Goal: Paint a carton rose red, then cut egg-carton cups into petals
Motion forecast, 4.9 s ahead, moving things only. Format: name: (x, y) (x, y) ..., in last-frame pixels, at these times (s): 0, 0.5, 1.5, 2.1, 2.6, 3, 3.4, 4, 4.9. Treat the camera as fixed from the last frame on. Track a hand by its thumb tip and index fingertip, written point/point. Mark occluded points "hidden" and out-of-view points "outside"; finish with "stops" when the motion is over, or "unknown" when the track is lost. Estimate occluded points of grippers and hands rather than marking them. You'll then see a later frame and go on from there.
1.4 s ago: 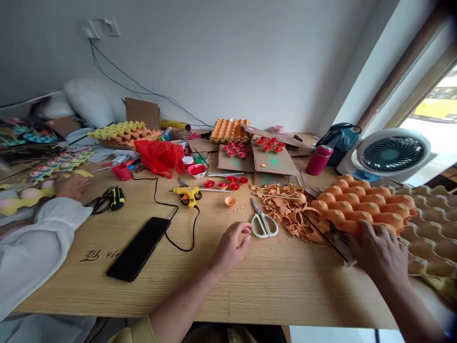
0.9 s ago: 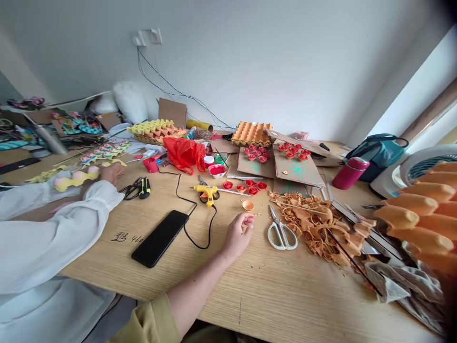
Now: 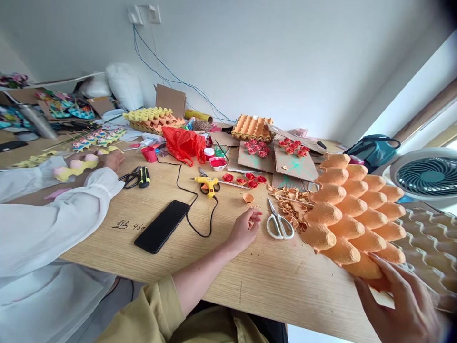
orange egg tray: (353, 217) (276, 220) (286, 198) (311, 208) (318, 216) (307, 200) (285, 179) (294, 194) (323, 194)
left hand: (260, 223)/(263, 216) (249, 203)/(253, 195) (260, 200)/(262, 192) (265, 213)/(262, 198) (280, 230)/(273, 215) (266, 211)/(263, 202) (259, 200)/(255, 191) (267, 208)/(261, 197) (298, 220)/(291, 206)
right hand: (357, 273)/(379, 254) (302, 265)/(290, 251) (327, 216)/(314, 198) unknown

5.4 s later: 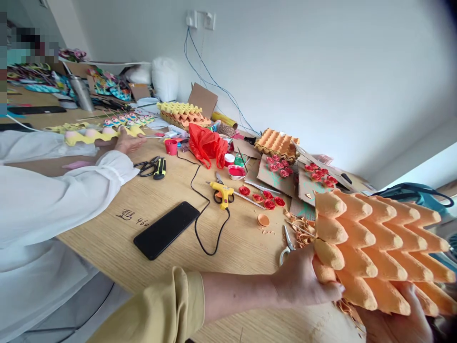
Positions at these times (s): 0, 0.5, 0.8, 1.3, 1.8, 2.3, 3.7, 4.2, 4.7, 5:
orange egg tray: (378, 250) (370, 242) (359, 240) (360, 240) (367, 245) (370, 244) (359, 243) (345, 242) (360, 245) (360, 243)
right hand: (400, 285)/(394, 265) (387, 271)/(376, 253) (372, 267)/(358, 249) (367, 269)/(359, 249) (376, 273)/(364, 252) (380, 273)/(366, 253) (364, 268)/(361, 250) (369, 264)/(352, 245) (374, 269)/(364, 250) (363, 271)/(365, 252)

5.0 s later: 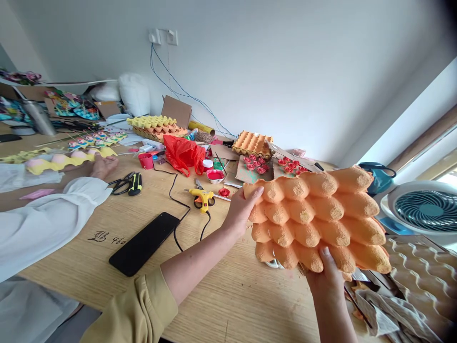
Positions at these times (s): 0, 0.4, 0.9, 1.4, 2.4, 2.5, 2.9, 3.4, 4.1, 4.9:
orange egg tray: (314, 219) (300, 221) (295, 225) (292, 236) (314, 222) (314, 222) (318, 218) (315, 223) (330, 225) outside
orange egg-carton strip piece: hidden hidden hidden hidden hidden hidden hidden hidden (247, 211) (232, 211)
left hand: (265, 187)/(259, 192) (266, 192)/(259, 198) (269, 194)/(268, 197) (261, 197)/(271, 198) (305, 250)/(305, 241) (303, 248)/(303, 240) (299, 242)/(297, 234) (289, 242)/(286, 229) (247, 214)/(253, 204) (233, 211)/(238, 202)
right hand: (321, 243)/(326, 227) (321, 238)/(313, 226) (319, 235)/(308, 225) unknown

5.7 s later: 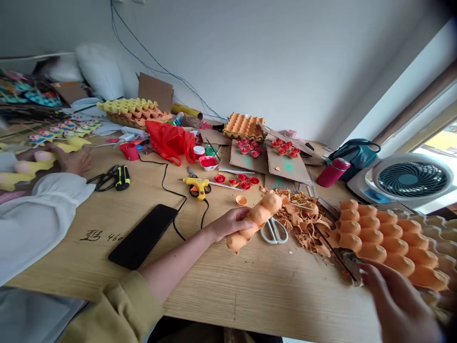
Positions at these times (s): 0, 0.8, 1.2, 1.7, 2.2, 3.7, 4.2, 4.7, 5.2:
orange egg-carton strip piece: (254, 220) (276, 205) (278, 215) (277, 214) (272, 215) (280, 212) (272, 216) (265, 219) (264, 222)
left hand: (258, 227)/(261, 219) (261, 238)/(256, 213) (257, 238)/(254, 223) (258, 235)/(254, 230) (257, 239)/(257, 232) (233, 211)/(232, 209) (249, 215)/(248, 204) (256, 230)/(255, 218) (254, 237)/(254, 227)
right hand: (360, 266)/(365, 259) (276, 212)/(276, 204) (265, 220)/(265, 212) (271, 218)/(269, 211) (277, 214)/(271, 213) (271, 218)/(269, 209) (258, 223)/(258, 213) (272, 216)/(269, 207) (269, 215)/(268, 212)

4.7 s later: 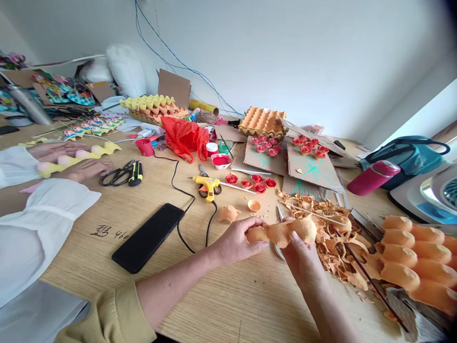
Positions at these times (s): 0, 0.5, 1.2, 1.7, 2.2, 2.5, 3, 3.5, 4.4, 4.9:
orange egg-carton strip piece: (282, 232) (281, 236) (287, 240) (293, 234) (281, 239) (277, 237) (274, 245) (272, 249) (297, 258) (345, 254)
orange egg-carton cup: hidden hidden (263, 254) (254, 259) (249, 251) stops
left hand: (270, 245)/(269, 229) (267, 252)/(268, 241) (269, 263)/(276, 251) (264, 259)/(271, 255) (256, 234)/(264, 235) (269, 249)/(273, 227) (275, 262)/(282, 234) (269, 259)/(274, 240) (287, 269)/(282, 263) (291, 312)/(279, 292)
right hand: (292, 232)/(288, 219) (288, 229)/(286, 223) (295, 226)/(285, 226) (295, 226)/(286, 222) (278, 234)/(273, 228) (268, 237)/(266, 231) (280, 254)/(268, 225) (290, 246)/(284, 242) (317, 249)/(306, 256) (356, 231)/(336, 244)

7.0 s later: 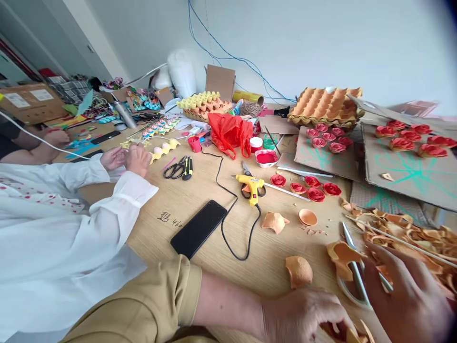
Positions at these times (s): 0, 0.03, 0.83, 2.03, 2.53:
orange egg-carton cup: (353, 333) (355, 338) (338, 298) (325, 264) (340, 296)
white-handled scissors: (361, 272) (361, 272) (362, 274) (411, 291) (385, 286)
left hand: outside outside (342, 312)/(334, 304) (321, 269)/(315, 274) (335, 307)/(343, 308)
right hand: (365, 263)/(367, 240) (365, 263)/(367, 240) (357, 279)/(368, 286) (375, 306)/(374, 291) (350, 291)/(364, 294)

